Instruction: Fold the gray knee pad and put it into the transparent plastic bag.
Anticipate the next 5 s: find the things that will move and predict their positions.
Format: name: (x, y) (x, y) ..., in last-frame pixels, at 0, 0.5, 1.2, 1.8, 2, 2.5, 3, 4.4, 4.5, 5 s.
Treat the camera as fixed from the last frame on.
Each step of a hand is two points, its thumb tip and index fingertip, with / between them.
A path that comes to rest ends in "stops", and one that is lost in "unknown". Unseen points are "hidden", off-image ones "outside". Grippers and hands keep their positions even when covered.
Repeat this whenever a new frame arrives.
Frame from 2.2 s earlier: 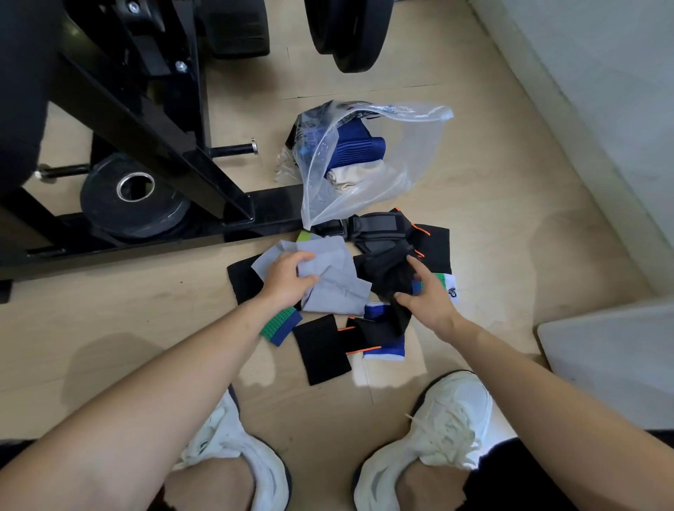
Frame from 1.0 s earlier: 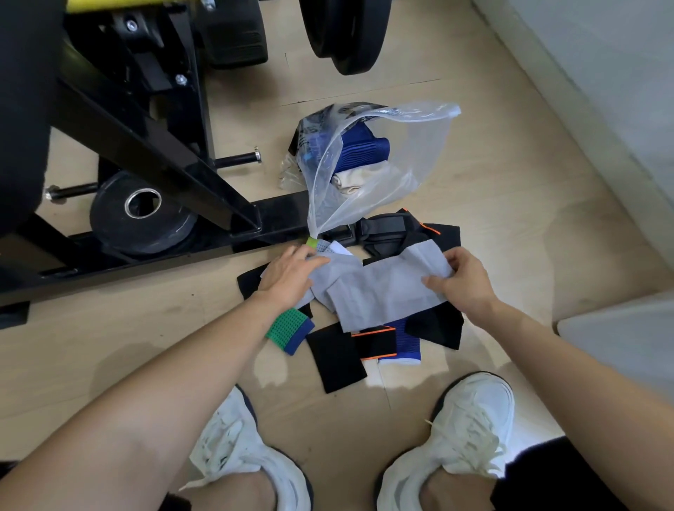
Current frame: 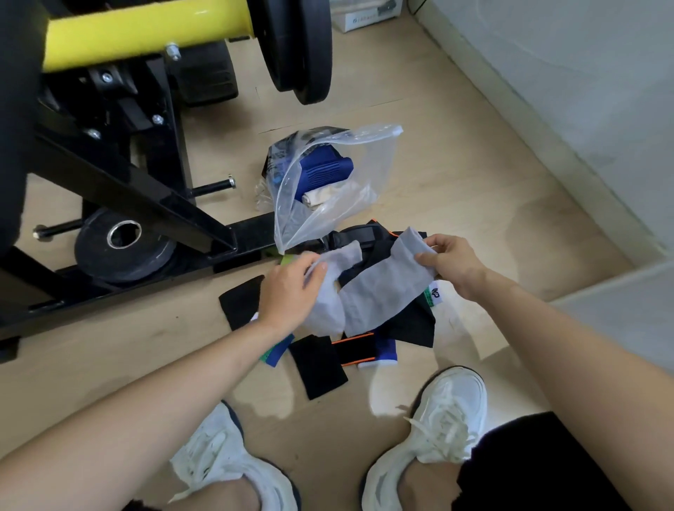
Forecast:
gray knee pad: (386, 284) (387, 290) (383, 286) (386, 275) (394, 311) (364, 338) (375, 310) (387, 270) (379, 277) (359, 289)
gray knee pad: (326, 290) (366, 374) (347, 344) (318, 343) (315, 336) (318, 318) (337, 285) (383, 277) (375, 284) (353, 292)
left hand: (321, 265)/(317, 276) (332, 323)/(338, 314) (318, 319)/(319, 307) (283, 307)/(283, 306) (290, 299)/(293, 294) (336, 295)/(343, 285) (323, 260)/(336, 256) (330, 288)/(329, 284) (322, 280)/(317, 281) (348, 266)/(350, 266)
right hand: (418, 259)/(418, 254) (428, 275)/(428, 272) (420, 280)/(402, 244) (407, 261)/(409, 257) (395, 295)/(390, 290) (373, 320)/(369, 312) (388, 280)/(392, 275) (445, 234)/(441, 228) (438, 245)/(440, 244) (353, 301)/(362, 281)

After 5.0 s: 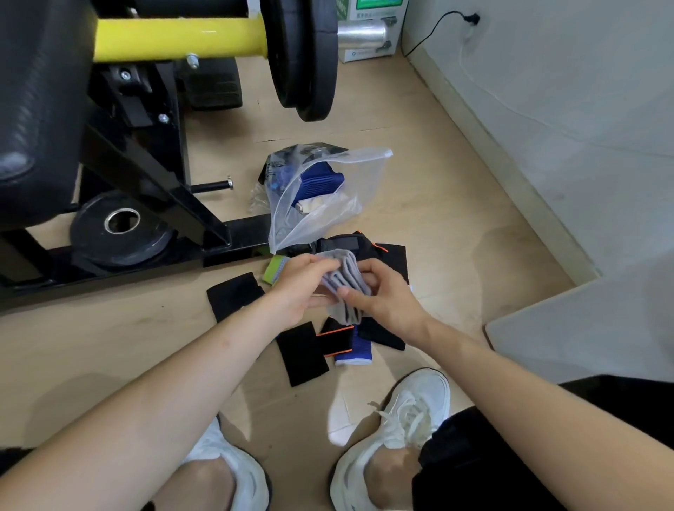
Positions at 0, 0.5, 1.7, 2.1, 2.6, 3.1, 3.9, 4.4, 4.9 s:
gray knee pad: (345, 284) (352, 277) (366, 277) (357, 275) (346, 243) (312, 174) (300, 153) (293, 165) (303, 170)
gray knee pad: (342, 282) (350, 275) (364, 277) (356, 275) (345, 243) (311, 175) (300, 154) (293, 166) (303, 172)
transparent plastic bag: (321, 192) (321, 192) (321, 192) (321, 192) (322, 183) (325, 185) (319, 162) (314, 169) (318, 180)
left hand: (337, 263)/(338, 265) (322, 257)/(314, 254) (360, 309)/(368, 291) (369, 294)/(360, 243) (310, 239)/(312, 214) (283, 177)/(298, 131) (275, 153)/(294, 80) (271, 165)/(286, 92) (277, 186)/(293, 119)
right hand: (340, 293)/(349, 277) (365, 273)/(363, 259) (362, 272)/(358, 276) (361, 267)/(366, 252) (351, 256)/(345, 232) (306, 176)/(312, 161) (291, 166)/(313, 142) (280, 192)/(285, 165) (291, 197)/(294, 169)

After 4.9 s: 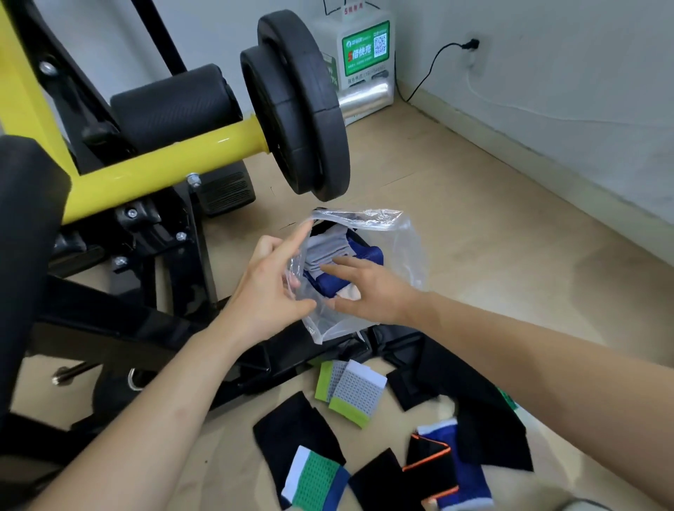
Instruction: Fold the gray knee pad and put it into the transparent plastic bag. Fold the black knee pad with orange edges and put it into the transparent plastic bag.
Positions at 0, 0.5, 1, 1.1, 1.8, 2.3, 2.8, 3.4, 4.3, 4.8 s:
black knee pad with orange edges: (388, 485) (388, 485) (388, 485) (388, 485) (377, 449) (365, 431) (338, 435) (393, 449) (385, 450) (394, 465)
left hand: (310, 299)/(311, 217) (331, 377)/(342, 314) (370, 467)/(372, 425) (387, 491)/(384, 440) (367, 466)/(369, 456) (366, 429)/(366, 419) (329, 427)/(322, 427) (414, 444)/(397, 421) (384, 438)/(376, 431) (387, 454)/(391, 478)
right hand: (329, 300)/(324, 264) (409, 389)/(406, 356) (444, 495)/(417, 448) (449, 494)/(419, 451) (462, 475)/(456, 454) (400, 475)/(409, 470) (429, 469)/(422, 454) (431, 419)/(402, 425) (401, 452)/(397, 452) (397, 455)/(398, 467)

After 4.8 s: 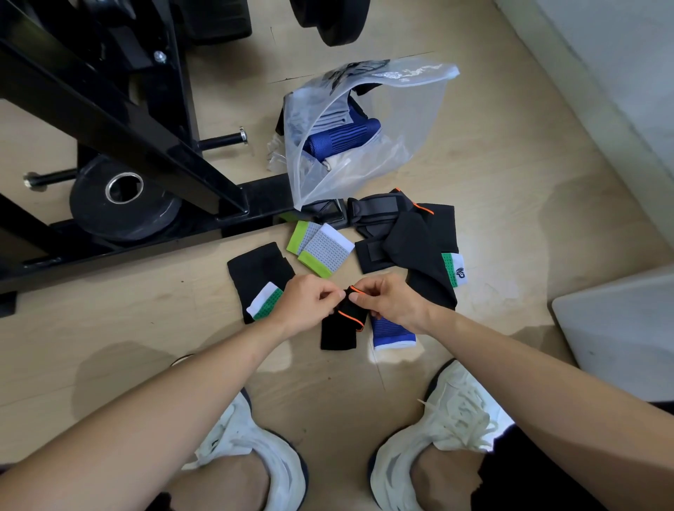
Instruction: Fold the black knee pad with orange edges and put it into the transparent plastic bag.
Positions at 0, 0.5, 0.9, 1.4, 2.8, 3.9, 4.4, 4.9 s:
black knee pad with orange edges: (343, 318) (357, 309) (352, 312) (337, 318) (398, 281) (386, 250) (363, 235) (364, 250)
left hand: (341, 293)/(341, 309) (280, 274)/(285, 286) (293, 301)/(293, 309) (264, 302)/(258, 313) (337, 233)/(348, 224) (364, 236)/(368, 222) (345, 227)/(353, 219) (349, 241)/(354, 227)
right hand: (349, 295)/(348, 304) (375, 293)/(379, 308) (375, 317)/(381, 309) (349, 313)/(347, 287) (415, 295)/(403, 252) (408, 274)/(404, 238) (419, 280)/(404, 255) (405, 279)/(401, 279)

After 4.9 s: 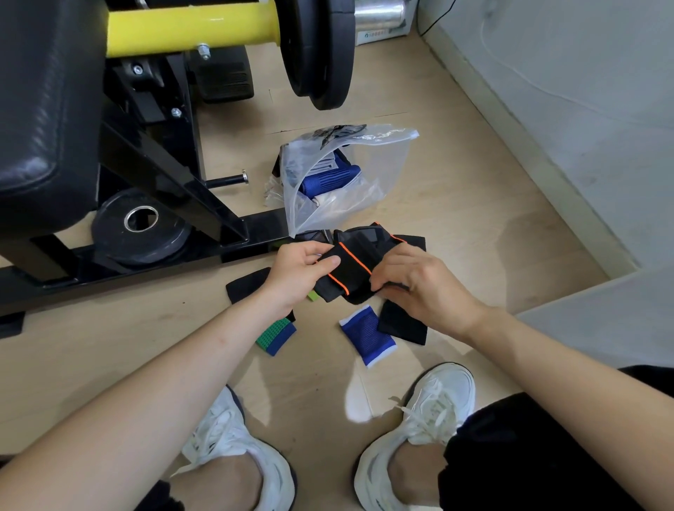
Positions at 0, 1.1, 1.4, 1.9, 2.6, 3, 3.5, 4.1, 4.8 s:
black knee pad with orange edges: (347, 266) (347, 247) (357, 253) (352, 274) (374, 265) (373, 262) (384, 251) (356, 248) (363, 251)
left hand: (335, 261)/(339, 250) (332, 245)/(336, 237) (337, 250)/(347, 242) (347, 260)/(354, 255) (368, 252)/(367, 246) (360, 271)/(363, 243) (376, 251)/(373, 250) (351, 235)/(354, 219) (358, 234)/(350, 223)
right hand: (379, 288)/(376, 288) (371, 301)/(375, 304) (401, 254)/(403, 259) (382, 276)/(385, 272) (380, 255)/(394, 259) (391, 254)/(396, 257) (401, 244)/(393, 243) (392, 259)/(392, 246) (378, 262)/(379, 246)

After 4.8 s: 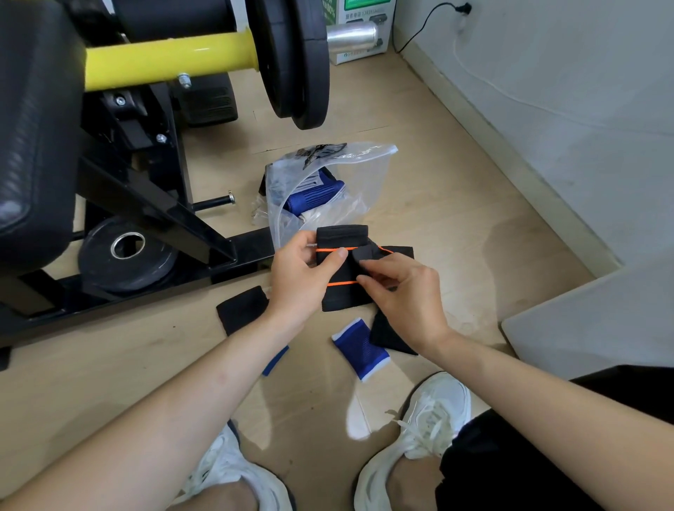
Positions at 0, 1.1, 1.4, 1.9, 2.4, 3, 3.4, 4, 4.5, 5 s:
black knee pad with orange edges: (345, 268) (332, 317) (324, 317) (320, 316) (310, 357) stops
black knee pad with orange edges: (400, 253) (399, 262) (393, 259) (375, 278) (371, 322) (346, 332) (361, 335) (358, 297) (324, 283) (330, 308)
left hand: (340, 251)/(332, 241) (332, 299)/(329, 292) (323, 298)/(321, 291) (311, 296)/(319, 282) (343, 307)/(338, 310) (319, 292)/(312, 296) (299, 303)/(300, 301) (317, 292)/(325, 307) (323, 280)/(322, 271) (327, 299)/(336, 291)
right hand: (362, 277)/(362, 262) (391, 255)/(397, 247) (384, 255)/(393, 254) (388, 254)/(392, 254) (367, 301)/(367, 301) (363, 348)/(368, 338) (373, 327)/(370, 326) (371, 285)/(372, 278) (337, 312)/(330, 295) (346, 309)/(351, 302)

